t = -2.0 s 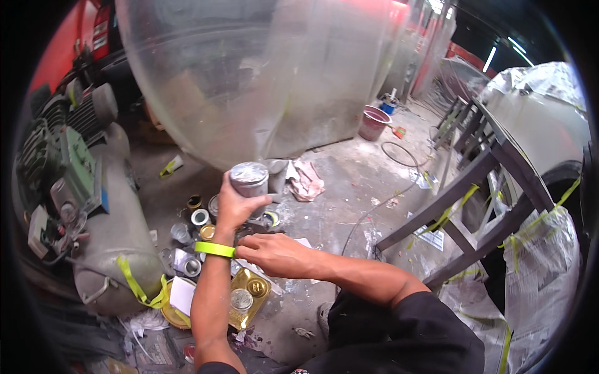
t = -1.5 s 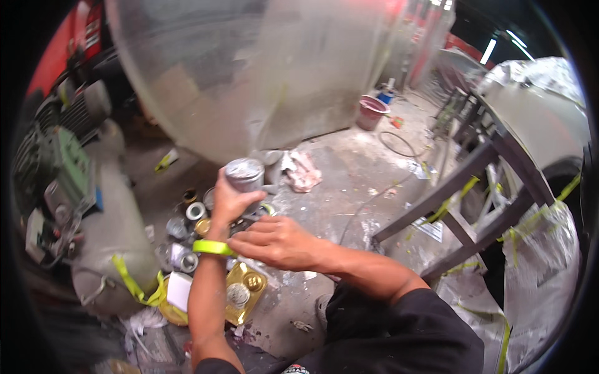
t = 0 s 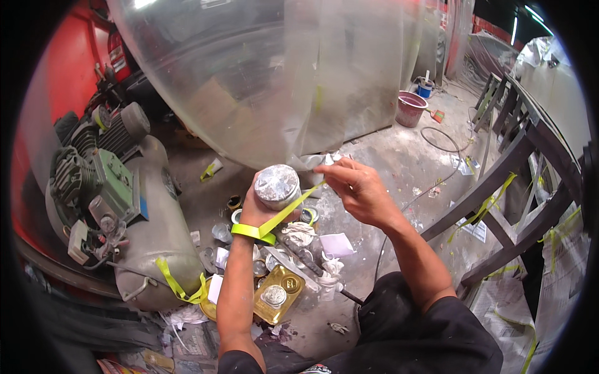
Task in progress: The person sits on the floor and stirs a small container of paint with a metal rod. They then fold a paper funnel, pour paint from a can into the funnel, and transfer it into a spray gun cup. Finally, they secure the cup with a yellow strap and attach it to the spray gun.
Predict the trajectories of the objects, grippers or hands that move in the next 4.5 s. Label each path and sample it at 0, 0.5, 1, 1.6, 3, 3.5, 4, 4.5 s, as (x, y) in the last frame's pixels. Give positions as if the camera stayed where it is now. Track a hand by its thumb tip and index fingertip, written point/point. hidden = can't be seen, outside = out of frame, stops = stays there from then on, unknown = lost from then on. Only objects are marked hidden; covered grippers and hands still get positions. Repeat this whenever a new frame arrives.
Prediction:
spray gun with metal paint cup: (278, 190) (289, 192) (292, 176) (288, 176) (328, 290) (354, 280) (379, 251) (392, 246)
yellow masking tape roll: (254, 234) (262, 236) (272, 228) (270, 230) (216, 358) (294, 306) (356, 279) (363, 279)
left hand: (302, 214)/(281, 173) (311, 219)/(291, 176) (315, 196)/(280, 161) (315, 194)/(274, 161) (238, 334)/(238, 334) (338, 299)/(324, 291) (390, 264)/(367, 242) (401, 261)/(374, 235)
right hand: (325, 182)/(321, 172) (333, 169)/(334, 160) (340, 194)/(357, 167) (310, 253)/(316, 253) (358, 307)/(357, 305) (374, 306)/(374, 302) (405, 279)/(390, 276) (322, 231)/(317, 231)

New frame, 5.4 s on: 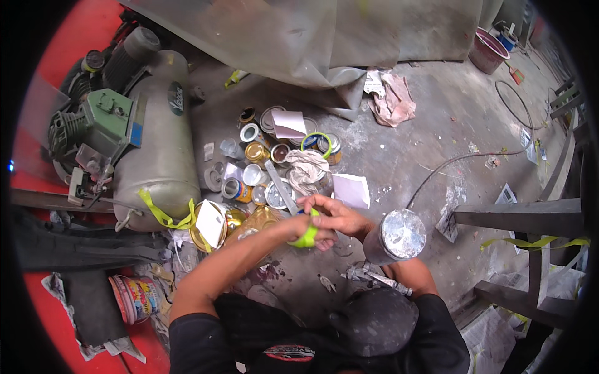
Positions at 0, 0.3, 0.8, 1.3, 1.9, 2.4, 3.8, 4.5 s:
spray gun with metal paint cup: (397, 238) (398, 239) (406, 239) (361, 217) (365, 221) (369, 222) (365, 223) (363, 218)
yellow masking tape roll: (307, 230) (321, 238) (317, 216) (412, 144) (412, 159) (427, 196) (384, 177) (413, 198)
left hand: (331, 241)/(332, 243) (330, 248)/(338, 249) (407, 275)/(402, 198) (372, 254)/(370, 190) (367, 259)/(372, 192) (371, 256)/(372, 193) (367, 259)/(375, 187) (363, 253)/(369, 176)
right hand: (310, 230)/(303, 212) (313, 249)/(304, 223) (311, 210)/(321, 210) (409, 154)/(423, 155) (432, 161)/(450, 136) (437, 190)/(435, 164) (401, 196)/(391, 182) (404, 187)/(406, 190)

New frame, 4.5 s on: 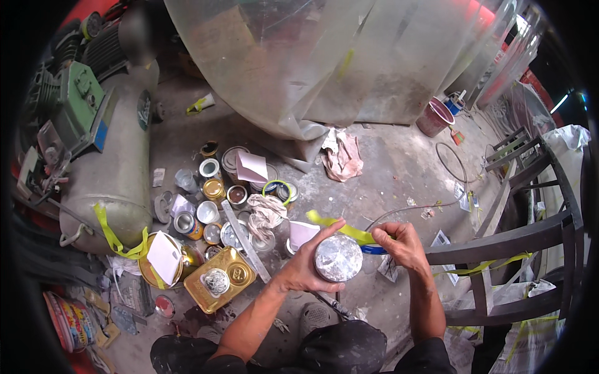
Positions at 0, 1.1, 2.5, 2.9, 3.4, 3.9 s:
spray gun with metal paint cup: (338, 260) (335, 257) (327, 252) (326, 253) (330, 256) (317, 247)
yellow masking tape roll: (376, 243) (392, 240) (358, 236) (345, 241) (355, 247) (374, 230)
left hand: (341, 289)/(343, 224) (339, 286)/(330, 212) (328, 278)/(321, 208) (328, 282)/(327, 217) (332, 284)/(336, 226) (323, 279)/(323, 224)
right hand: (371, 234)/(368, 237) (404, 239)/(408, 236) (370, 238)/(363, 240) (358, 246)/(348, 244) (348, 234)/(346, 235) (360, 229)/(362, 225)

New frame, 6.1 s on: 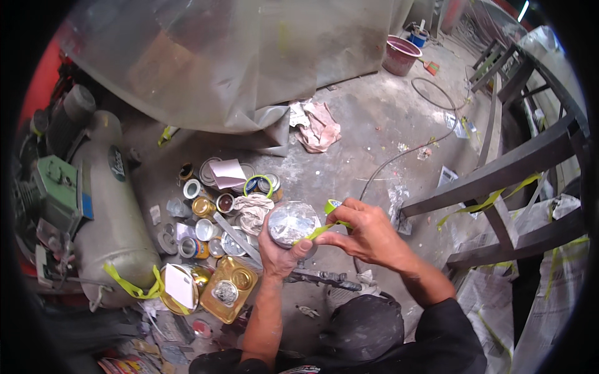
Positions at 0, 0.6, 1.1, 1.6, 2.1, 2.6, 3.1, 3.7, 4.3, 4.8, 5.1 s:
spray gun with metal paint cup: (293, 227) (261, 228) (271, 238) (332, 249) (356, 251) (363, 248) (361, 235) (350, 230) (322, 214) (299, 207) (293, 203)
yellow masking tape roll: (337, 212) (372, 187) (336, 159) (337, 172) (324, 178) (278, 189) (270, 191) (250, 233) (247, 276) (263, 295) (288, 291)
left hand: (308, 243)/(284, 205) (260, 253)/(237, 212) (281, 269)/(255, 209) (349, 272)/(319, 221) (372, 275)/(344, 226) (377, 266)/(351, 228) (372, 268)/(356, 233) (370, 244)/(324, 212) (344, 228)/(297, 203) (322, 218)/(276, 199) (314, 215)/(270, 198)
right hand: (325, 242)/(331, 215) (356, 213)/(359, 208) (315, 188)/(317, 182) (336, 207)/(326, 199) (341, 196)/(305, 188) (271, 215)/(263, 205) (268, 224)/(245, 207) (247, 265)/(228, 254) (264, 309)/(235, 303) (280, 329)/(260, 326) (292, 330)/(277, 318)

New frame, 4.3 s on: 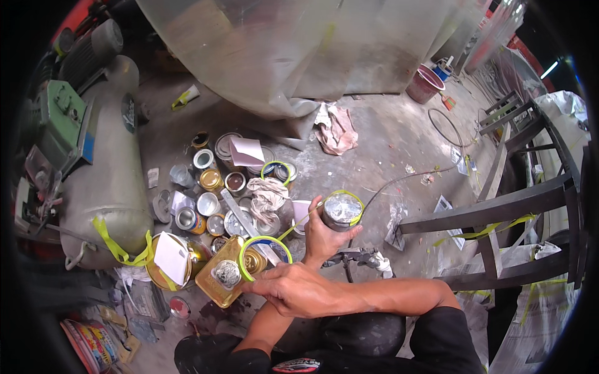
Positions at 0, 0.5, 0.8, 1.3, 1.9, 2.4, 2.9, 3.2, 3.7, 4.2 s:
spray gun with metal paint cup: (341, 212) (321, 201) (314, 197) (312, 195) (317, 210) (318, 218) (331, 228) (334, 226) (347, 230) (317, 220)
yellow masking tape roll: (265, 259) (281, 281) (318, 279) (406, 243) (406, 192) (391, 201) (387, 210) (359, 203) (313, 186) (277, 172)
left hand: (359, 229)/(319, 197) (341, 216)/(298, 189) (333, 212)/(292, 186) (330, 213)/(293, 180) (333, 240)/(312, 186) (337, 251)/(315, 191) (347, 258)/(327, 200) (355, 256)/(334, 203) (365, 262)/(345, 197) (337, 253)/(314, 192)
right hand: (276, 297)/(247, 287) (295, 318)/(274, 313) (317, 319)/(304, 305) (391, 258)/(396, 237) (391, 208)/(385, 189) (371, 211)/(381, 204) (369, 216)/(382, 212) (356, 199)/(363, 209) (346, 227)/(346, 214) (286, 198)/(283, 180)

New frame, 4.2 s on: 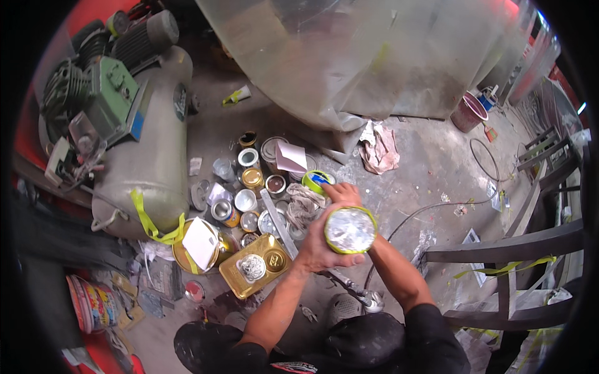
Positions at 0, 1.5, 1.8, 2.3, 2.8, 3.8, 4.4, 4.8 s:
spray gun with metal paint cup: (350, 231) (372, 237) (356, 223) (367, 239) (371, 235) (440, 238) stops
left hand: (363, 265)/(352, 205) (383, 258)/(347, 201) (374, 242)/(345, 204) (374, 266)/(364, 211) (388, 239)/(384, 221) (383, 291)/(386, 294) stops
right hand: (324, 207)/(324, 190) (399, 209)/(377, 204) (388, 266)/(361, 255) (342, 290)/(343, 282) (348, 282)/(352, 274) (409, 256)/(397, 262) stops

